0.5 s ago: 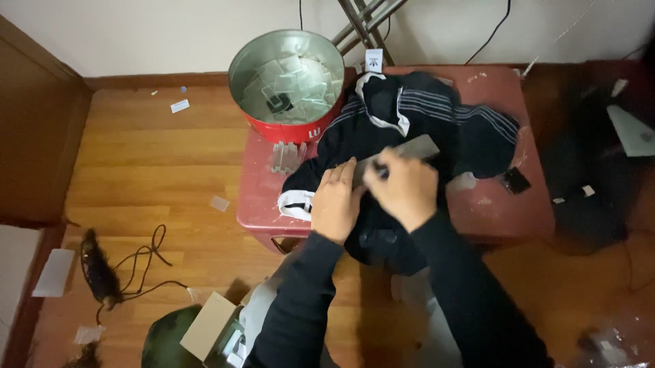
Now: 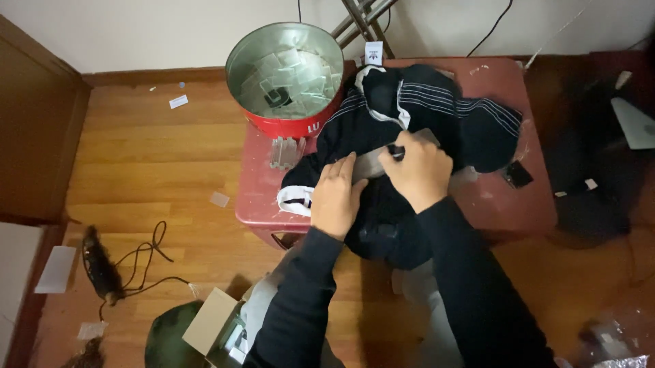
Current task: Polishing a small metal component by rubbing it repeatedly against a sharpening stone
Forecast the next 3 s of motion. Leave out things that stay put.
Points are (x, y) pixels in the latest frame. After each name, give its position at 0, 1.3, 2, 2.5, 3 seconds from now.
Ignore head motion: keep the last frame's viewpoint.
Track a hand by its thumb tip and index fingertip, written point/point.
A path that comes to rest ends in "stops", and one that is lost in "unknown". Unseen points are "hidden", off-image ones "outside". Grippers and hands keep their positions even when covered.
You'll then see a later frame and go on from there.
small dark square metal component: (396, 152) (394, 153) (378, 169) (414, 147) (400, 158)
left hand: (365, 184)/(354, 153) (365, 182)/(354, 152) (363, 183)/(354, 152) (369, 173)/(356, 152) (385, 173)/(383, 157)
right hand: (384, 151)/(399, 149) (381, 152)/(398, 149) (364, 166)/(382, 166) (442, 138)/(406, 154) (423, 139)/(400, 170)

